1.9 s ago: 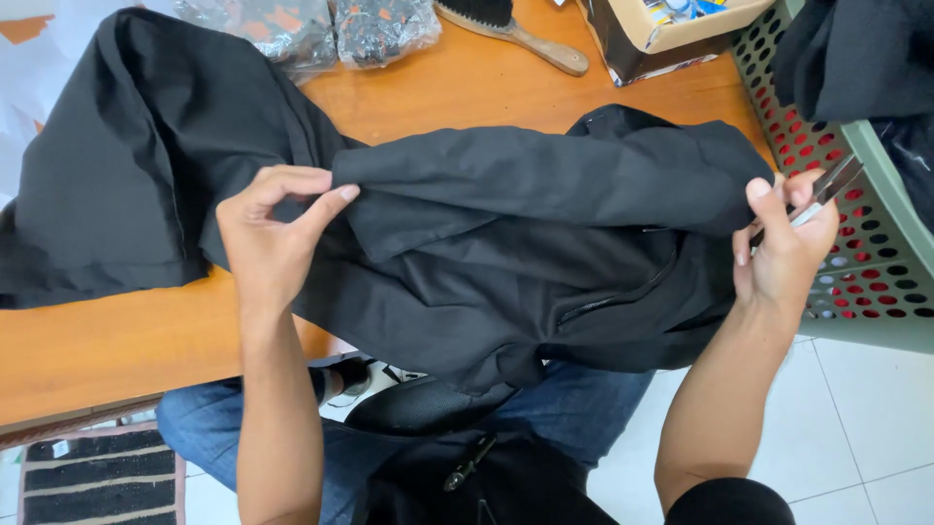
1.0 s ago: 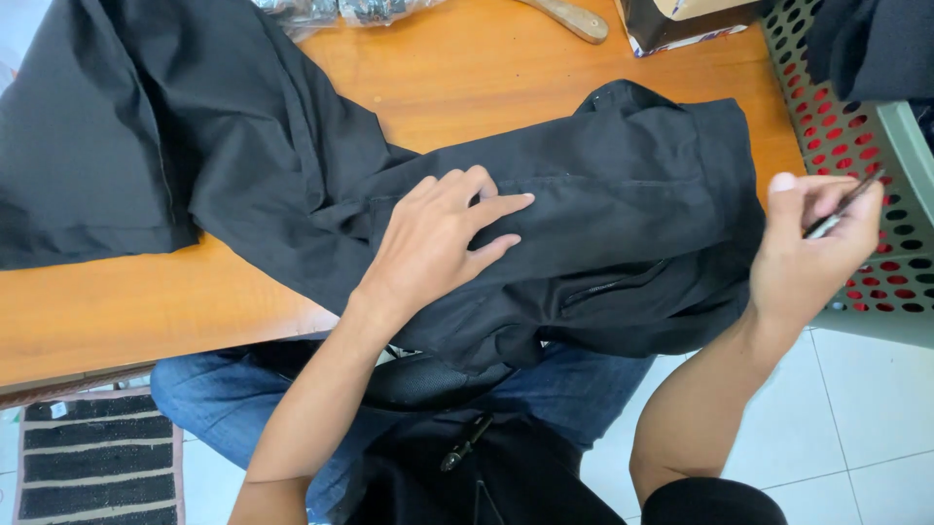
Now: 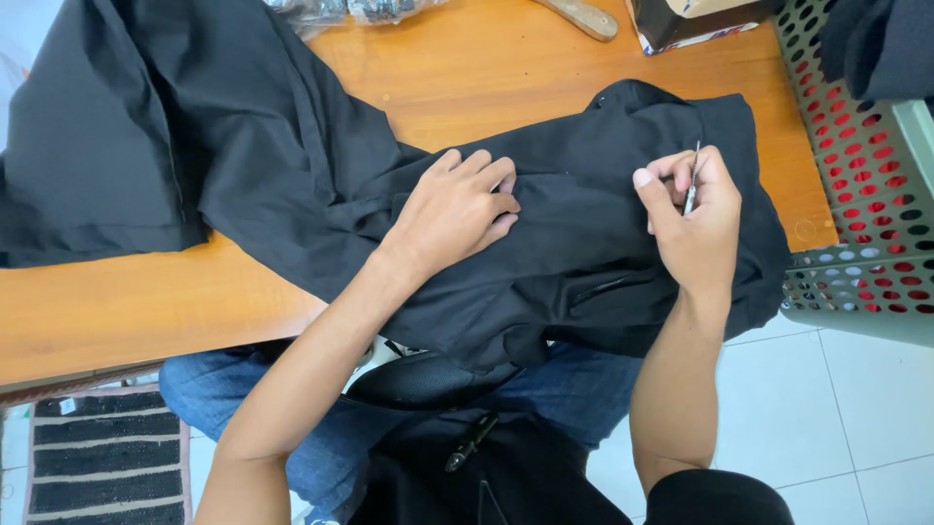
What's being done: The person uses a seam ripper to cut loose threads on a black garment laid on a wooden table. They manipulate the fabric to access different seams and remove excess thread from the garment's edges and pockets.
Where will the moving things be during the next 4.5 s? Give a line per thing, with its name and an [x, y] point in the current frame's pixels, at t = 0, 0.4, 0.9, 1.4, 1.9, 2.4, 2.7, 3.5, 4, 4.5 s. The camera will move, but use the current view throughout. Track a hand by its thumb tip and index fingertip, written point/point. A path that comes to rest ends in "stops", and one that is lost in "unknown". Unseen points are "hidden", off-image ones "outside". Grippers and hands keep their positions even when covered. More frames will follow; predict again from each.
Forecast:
black hooded jacket: [435, 226] [443, 211] [456, 217] [441, 225] [428, 215] [411, 218] [414, 213] [401, 192] stops
metal thread snips: [692, 187] [752, 177] [875, 199] [857, 147] [893, 87] [842, 23] [532, 1] [530, 41] [511, 59] [513, 63]
left hand: [512, 214]/[502, 210] [522, 275]/[504, 284] [415, 259]/[398, 241] [420, 208]/[408, 188] [427, 139]/[403, 43] [434, 155]/[418, 69] [441, 95]/[432, 29] [448, 83]/[460, 81] [458, 98]/[460, 97] [461, 85]/[459, 76]
right hand: [644, 170]/[674, 196] [701, 162]/[730, 187] [829, 170]/[839, 199] [779, 126]/[829, 156] [856, 51]/[875, 53] outside/[793, 13] [480, 82]/[537, 33] [489, 61]/[497, 54] [470, 69]/[486, 86] [476, 92]/[485, 90]

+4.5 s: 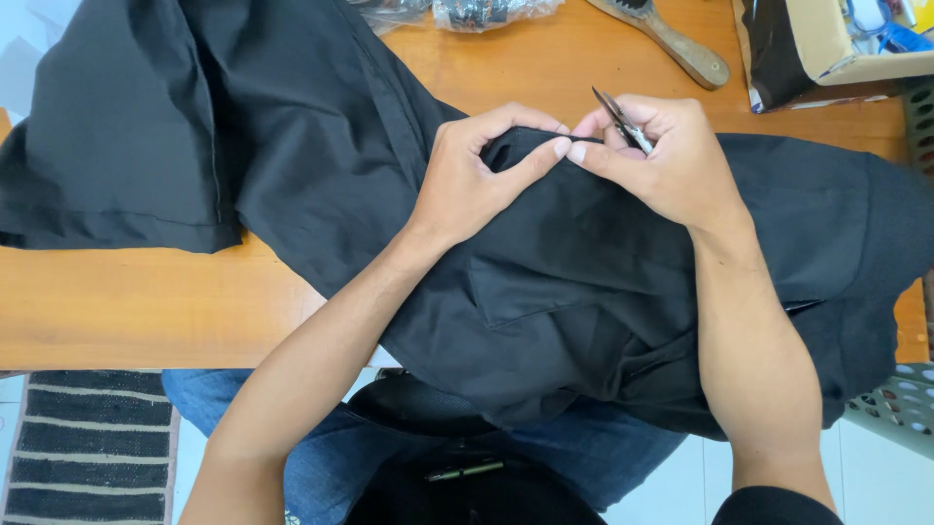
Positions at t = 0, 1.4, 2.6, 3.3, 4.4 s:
black hooded jacket: [458, 251] [463, 250] [484, 257] [477, 257] [489, 259]
metal thread snips: [625, 124] [628, 121] [712, 74] [723, 32] outside
left hand: [566, 149]/[564, 135] [533, 121]/[535, 120] [583, 157]/[560, 162] [536, 109]/[541, 87] [529, 91]/[502, 81]
right hand: [573, 148]/[583, 147] [576, 141]/[590, 145] [663, 72]/[684, 122] [638, 104]/[722, 78] [845, 186]/outside

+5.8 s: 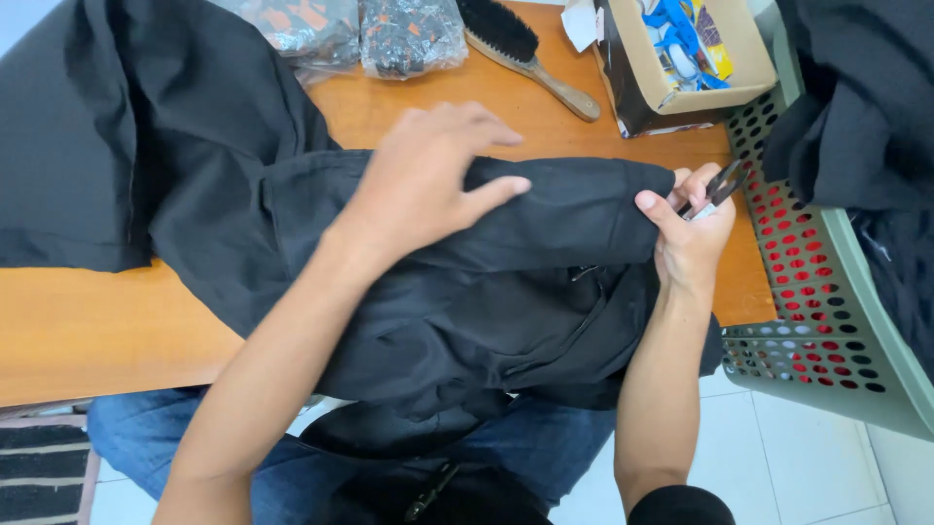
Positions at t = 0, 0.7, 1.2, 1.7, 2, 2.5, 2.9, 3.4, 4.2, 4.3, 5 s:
black hooded jacket: [387, 262] [394, 262] [388, 261] [375, 251] [368, 249] [360, 244] stops
metal thread snips: [712, 194] [633, 148] [622, 86] [577, 102] [548, 113] [530, 151] stops
left hand: [519, 179]/[512, 137] [553, 170]/[524, 167] [492, 153]/[480, 149] [488, 158]/[481, 167] [490, 164]/[476, 177] [483, 164]/[480, 173] [483, 166]/[488, 168] stops
right hand: [643, 193]/[698, 206] [576, 177]/[633, 168] [578, 150]/[629, 116] [547, 93]/[544, 83] [514, 135]/[515, 100] [503, 167]/[505, 140] [503, 172]/[505, 147] stops

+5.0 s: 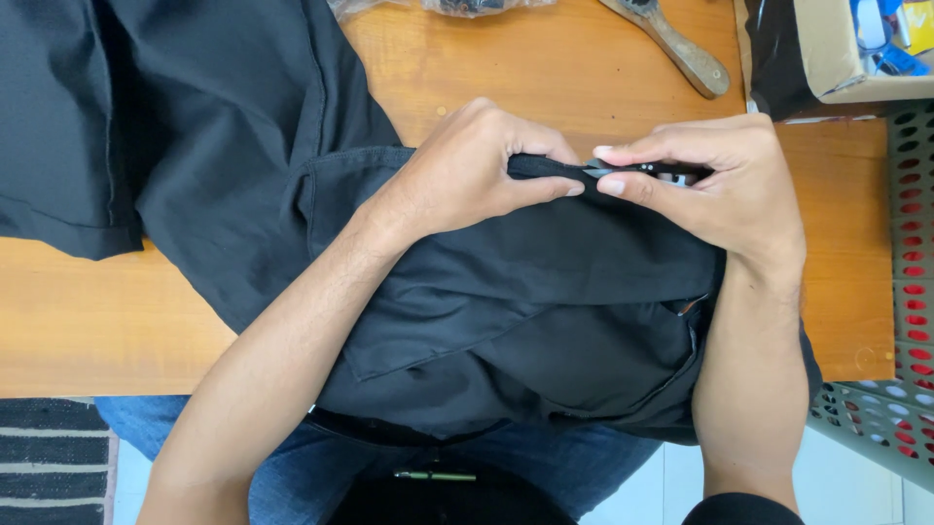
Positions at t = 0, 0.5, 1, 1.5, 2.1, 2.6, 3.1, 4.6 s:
metal thread snips: [647, 172] [650, 173] [651, 173] [646, 168] [602, 118] [610, 138] [601, 153] [596, 154]
left hand: [577, 184]/[588, 179] [580, 187]/[587, 179] [580, 188]/[587, 180] [559, 181]/[541, 181] [578, 173]/[585, 165] stops
right hand: [600, 184]/[607, 156] [602, 179]/[610, 159] [602, 180]/[610, 158] [599, 187]/[608, 172] [611, 129]/[602, 118] [624, 140]/[607, 133] [611, 157]/[600, 153] [603, 158]/[610, 161]

